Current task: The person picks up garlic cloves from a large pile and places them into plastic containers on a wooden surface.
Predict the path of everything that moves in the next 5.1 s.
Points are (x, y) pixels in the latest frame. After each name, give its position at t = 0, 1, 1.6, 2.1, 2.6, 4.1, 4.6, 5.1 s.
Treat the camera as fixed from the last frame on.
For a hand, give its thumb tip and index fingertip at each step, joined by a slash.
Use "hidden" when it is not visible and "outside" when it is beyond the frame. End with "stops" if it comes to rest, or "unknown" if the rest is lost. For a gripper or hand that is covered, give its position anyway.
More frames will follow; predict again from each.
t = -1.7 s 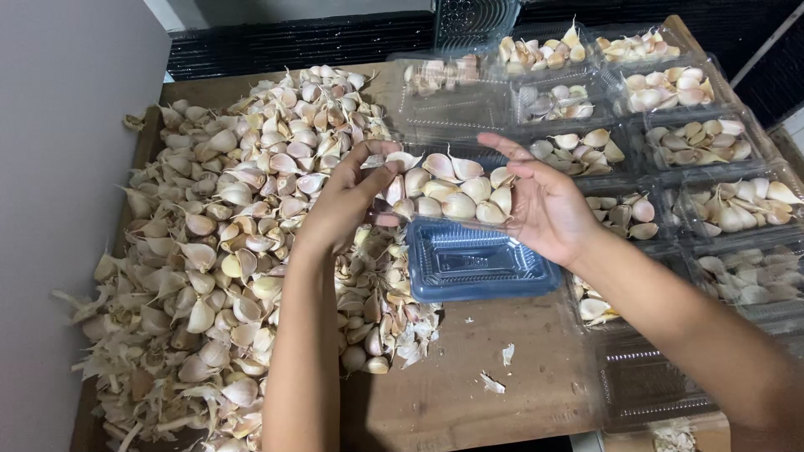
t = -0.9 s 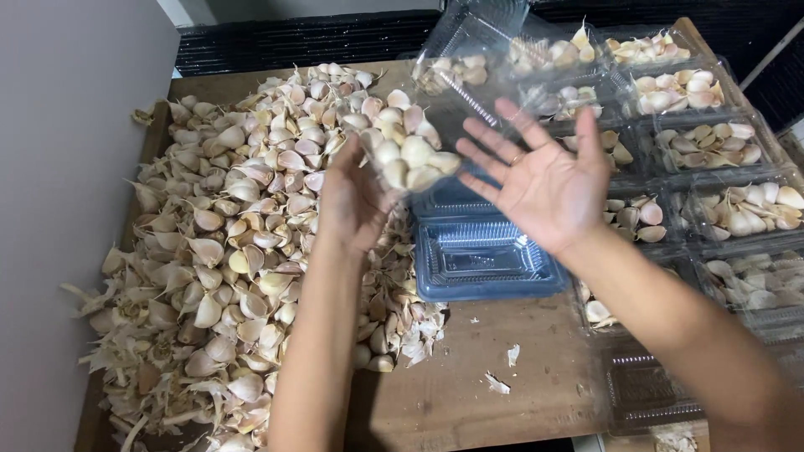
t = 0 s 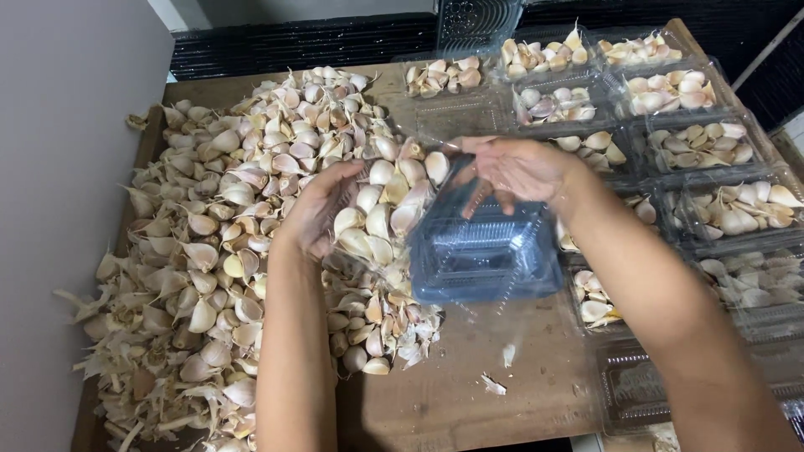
clear plastic clamshell container filled with garlic: (392, 203) (590, 58) (584, 80) (573, 92) (567, 95) (527, 109) stops
left hand: (361, 164)/(374, 169) (535, 75)/(527, 37) (526, 93)/(521, 65) (530, 104)/(507, 84) (516, 111)/(498, 96) (370, 68)/(369, 55) (276, 216)/(270, 175) (287, 216)/(287, 187)
right hand: (480, 148)/(443, 140) (663, 75)/(646, 47) (641, 94)/(632, 68) (619, 107)/(605, 86) (611, 108)/(598, 86) (420, 126)/(401, 93) (304, 212)/(276, 177) (318, 225)/(298, 203)

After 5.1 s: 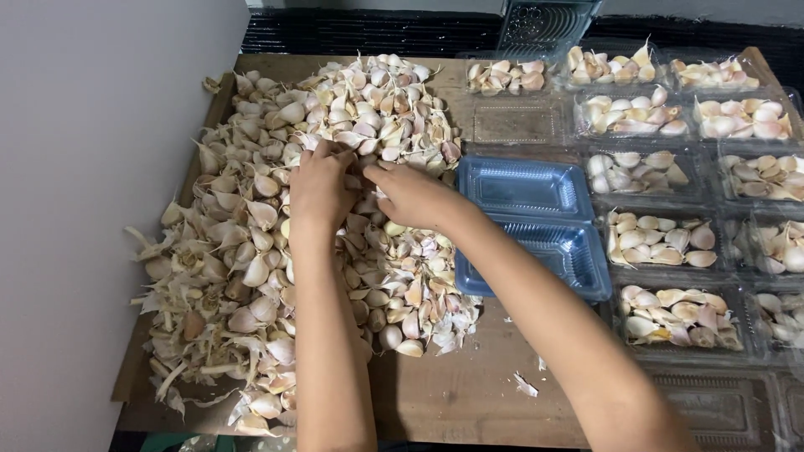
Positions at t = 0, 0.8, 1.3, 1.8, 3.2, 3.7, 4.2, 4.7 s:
pinkish-white pointed garlic clove: hidden (417, 191) (433, 181) (434, 159) (408, 177) (413, 183) (421, 184) (416, 176)
left hand: (351, 194)/(354, 165) (346, 194)/(357, 184) (381, 181)/(391, 161) (419, 177)/(423, 169) (389, 173)/(392, 171) (393, 180)/(396, 177) (406, 182)/(407, 181) (404, 173)/(404, 170)
right hand: (386, 204)/(367, 181) (419, 206)/(399, 191) (442, 192)/(423, 171) (446, 175)/(432, 147) (439, 192)/(430, 178) (434, 185)/(424, 190) (444, 167)/(432, 167) (432, 180)/(428, 184)

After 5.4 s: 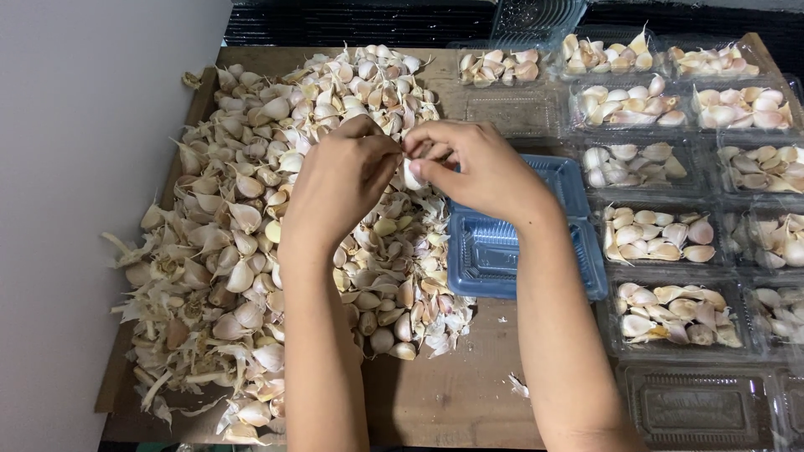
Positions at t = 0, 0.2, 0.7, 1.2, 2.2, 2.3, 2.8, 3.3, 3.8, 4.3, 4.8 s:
pinkish-white pointed garlic clove: (413, 175) (413, 181) (408, 167) (420, 138) (408, 130) (407, 134) (413, 139) (407, 136) (416, 142) (421, 146) (406, 130)
left hand: (392, 169)/(399, 164) (395, 171)/(401, 166) (387, 162)/(398, 157) (416, 148)/(415, 140) (408, 154)/(405, 132) (412, 162)/(405, 138) (410, 164)/(404, 139) (402, 159)/(397, 122) (407, 166)/(407, 136) (414, 163)/(410, 142) (403, 139)/(397, 138)
right hand: (418, 166)/(402, 155) (415, 164)/(405, 162) (409, 180)/(395, 156) (421, 165)/(407, 121) (427, 137)/(413, 112) (417, 136)/(407, 110) (436, 125)/(423, 124) (417, 145)/(410, 116) (428, 123)/(417, 118) (429, 117)/(419, 127) (422, 145)/(409, 108)

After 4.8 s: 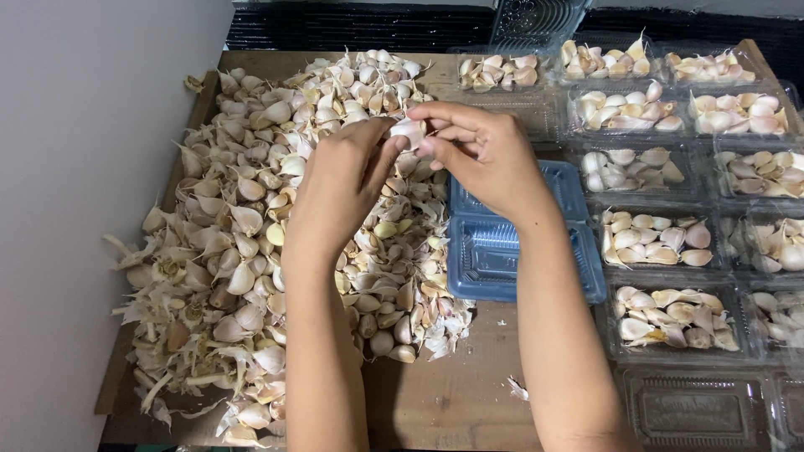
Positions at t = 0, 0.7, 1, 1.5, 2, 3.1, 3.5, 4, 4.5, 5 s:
pinkish-white pointed garlic clove: (407, 133) (416, 143) (484, 210) (488, 233) stops
cream garlic clove: hidden hidden (458, 241) (519, 256) stops
plump pinkish garlic clove: hidden hidden hidden hidden hidden hidden hidden (401, 194) (419, 177) (417, 179)
left hand: (404, 142)/(398, 141) (415, 153)/(401, 179) (477, 231)/(474, 222) (452, 223)/(458, 203) (368, 238)/(379, 195) (336, 189)/(354, 176) (347, 223)/(357, 206) (359, 199)/(367, 194) (390, 208)/(399, 185) (394, 200)/(403, 187)
right hand: (422, 147)/(410, 111) (439, 149)/(414, 117) (497, 213)/(481, 207) (502, 218)/(491, 218) (418, 245)/(403, 228) (405, 216)/(379, 192) (409, 235)/(399, 233) (396, 207)/(384, 194) (421, 190)/(401, 174) (417, 199)/(404, 179)

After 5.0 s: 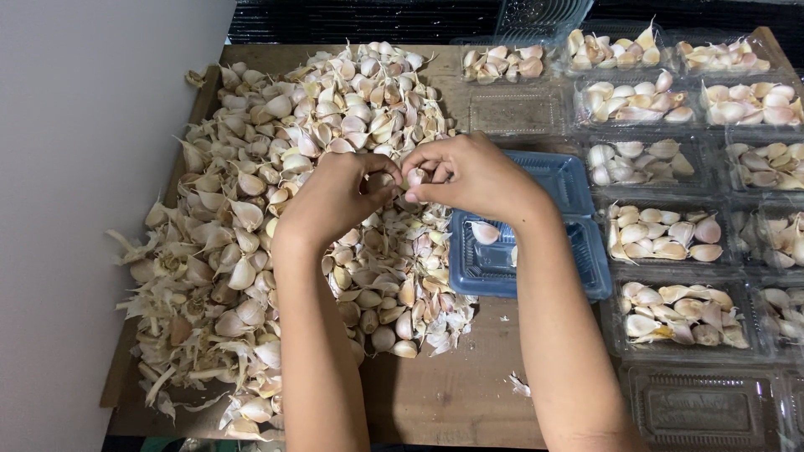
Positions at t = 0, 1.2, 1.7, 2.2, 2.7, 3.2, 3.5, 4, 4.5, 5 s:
plump pinkish garlic clove: (416, 177) (434, 151) (416, 148) (412, 155) (411, 150) (407, 150) (411, 148) (399, 149) stops
left hand: (393, 198)/(402, 185) (404, 201)/(404, 183) (400, 171)/(403, 171) (411, 180)/(406, 159) (415, 179)/(408, 170) (413, 182)/(393, 173) (412, 173)/(403, 153) (404, 174)/(392, 159) (406, 173)/(392, 158) (404, 165)/(401, 140)
right hand: (415, 198)/(403, 176) (421, 159)/(410, 144) (440, 130)/(412, 125) (410, 174)/(408, 136) (419, 154)/(414, 132) (418, 147)/(413, 135) (425, 129)/(416, 129) (414, 150)/(404, 132) (419, 130)/(412, 136) (413, 140)/(403, 140)

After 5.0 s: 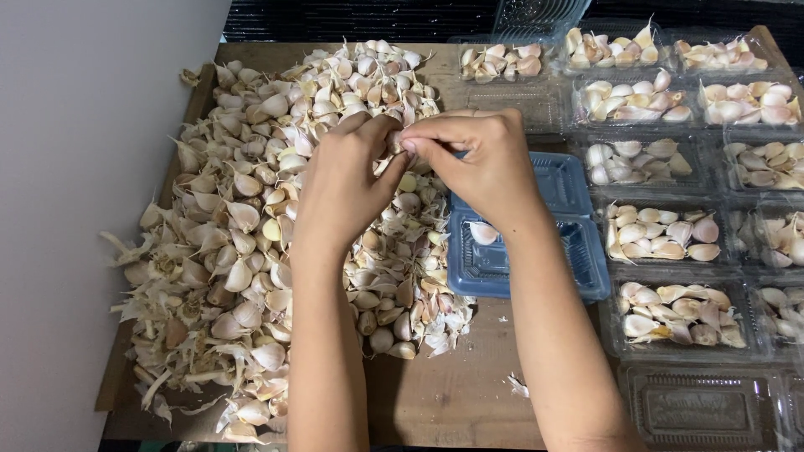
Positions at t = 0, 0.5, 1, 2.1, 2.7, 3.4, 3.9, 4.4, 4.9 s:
plump pinkish garlic clove: (397, 142) (403, 138) (388, 129) (391, 130) (405, 143) (394, 126) (393, 129) (393, 125) (416, 133)
left hand: (401, 164)/(398, 138) (410, 163)/(408, 134) (390, 132)/(406, 148) (368, 112)/(403, 136) (397, 124)/(405, 170) (378, 108)/(410, 143) (379, 108)/(414, 145) (383, 108)/(401, 143) (429, 135)/(430, 157)
right hand: (410, 138)/(400, 138) (435, 114)/(421, 118) (412, 141)/(402, 119) (415, 135)/(403, 133) (424, 146)/(418, 142) (413, 135)/(408, 136) (436, 130)/(435, 136) (412, 129)/(407, 129) (473, 154)/(461, 165)

